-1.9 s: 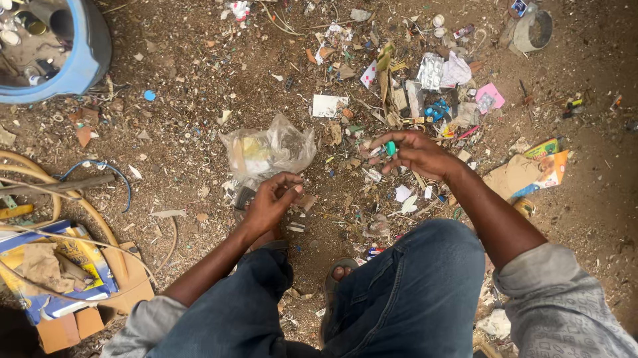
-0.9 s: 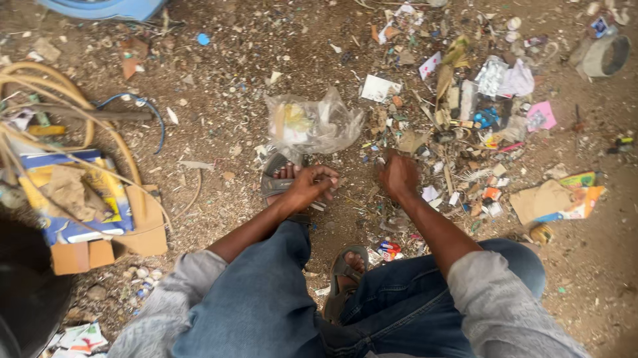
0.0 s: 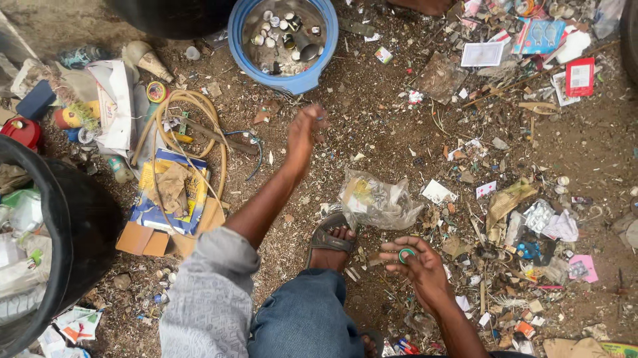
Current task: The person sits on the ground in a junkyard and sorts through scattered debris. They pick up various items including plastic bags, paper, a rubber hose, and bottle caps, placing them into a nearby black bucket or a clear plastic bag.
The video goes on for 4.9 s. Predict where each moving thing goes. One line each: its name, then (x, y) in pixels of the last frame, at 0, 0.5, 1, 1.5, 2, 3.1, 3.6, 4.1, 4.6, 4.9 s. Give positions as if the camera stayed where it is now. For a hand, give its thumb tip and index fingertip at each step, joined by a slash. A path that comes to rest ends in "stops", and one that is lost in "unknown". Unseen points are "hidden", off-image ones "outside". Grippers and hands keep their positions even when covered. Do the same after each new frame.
green bottle cap: (406, 256) (318, 169) hidden hidden hidden hidden hidden hidden hidden hidden
left hand: (309, 113)/(321, 113) (308, 132)/(330, 140) (295, 167)/(319, 173) (315, 191)/(326, 197) (392, 247)/(399, 227) (277, 170)/(265, 152) (361, 238)/(366, 214) (328, 249)/(335, 225) (337, 240)/(351, 219) (369, 264)/(382, 248)
right hand: (405, 251)/(396, 245) (395, 244)/(397, 228) (507, 261)/(502, 253) (445, 213)/(438, 217) (428, 239)/(428, 233) (446, 243)/(443, 231) (438, 265)/(430, 263) (400, 333)/(404, 308) (431, 349)/(439, 338) (410, 297)/(414, 281)

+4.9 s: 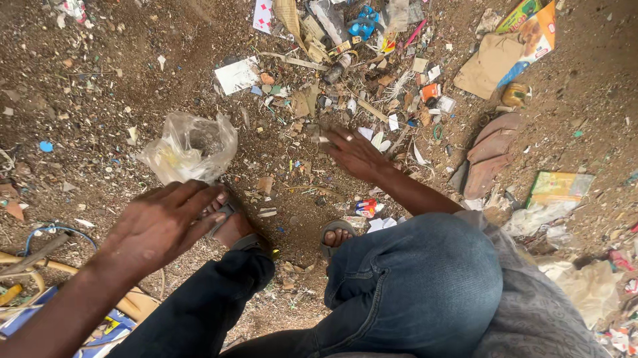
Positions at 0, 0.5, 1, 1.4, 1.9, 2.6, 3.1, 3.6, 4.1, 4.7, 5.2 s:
small silver cap: hidden hidden hidden hidden hidden (310, 173) hidden hidden hidden (238, 199) hidden
brown cardboard scrap: (305, 100) (305, 100) (305, 100) (319, 130) (333, 164) stops
left hand: (217, 222)/(219, 190) (233, 216)/(234, 200) (253, 198)/(245, 223) (250, 211)/(238, 226) (248, 214)/(239, 228) (243, 190)/(259, 209) (260, 207)/(242, 230) (259, 207)/(245, 229) (252, 211)/(239, 233) (238, 173)/(253, 189) (235, 172)/(246, 161)
right hand: (333, 157)/(323, 142) (344, 148)/(340, 136) (300, 130)/(296, 113) (327, 148)/(320, 143) (319, 135)/(320, 130) (305, 186)/(307, 170) (296, 137)/(287, 130) (324, 137)/(318, 132) (320, 112)/(314, 109) (331, 123)/(306, 104) (248, 164)/(237, 161)

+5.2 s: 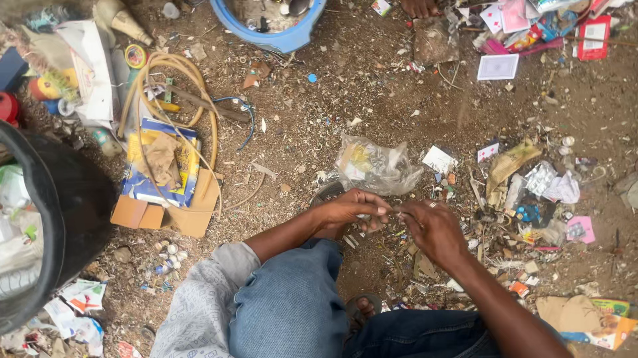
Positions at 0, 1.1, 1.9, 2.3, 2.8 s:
small silver cap: hidden (189, 268) (201, 254) (242, 190) (266, 116)
left hand: (381, 210)/(389, 211) (177, 251)/(185, 249) (199, 237)/(203, 237) (238, 175)/(246, 175) (255, 101)/(270, 98)
right hand: (403, 217)/(397, 208) (382, 222)/(378, 200) (388, 226)/(385, 207) (388, 226)/(381, 209) (395, 231)/(382, 214)

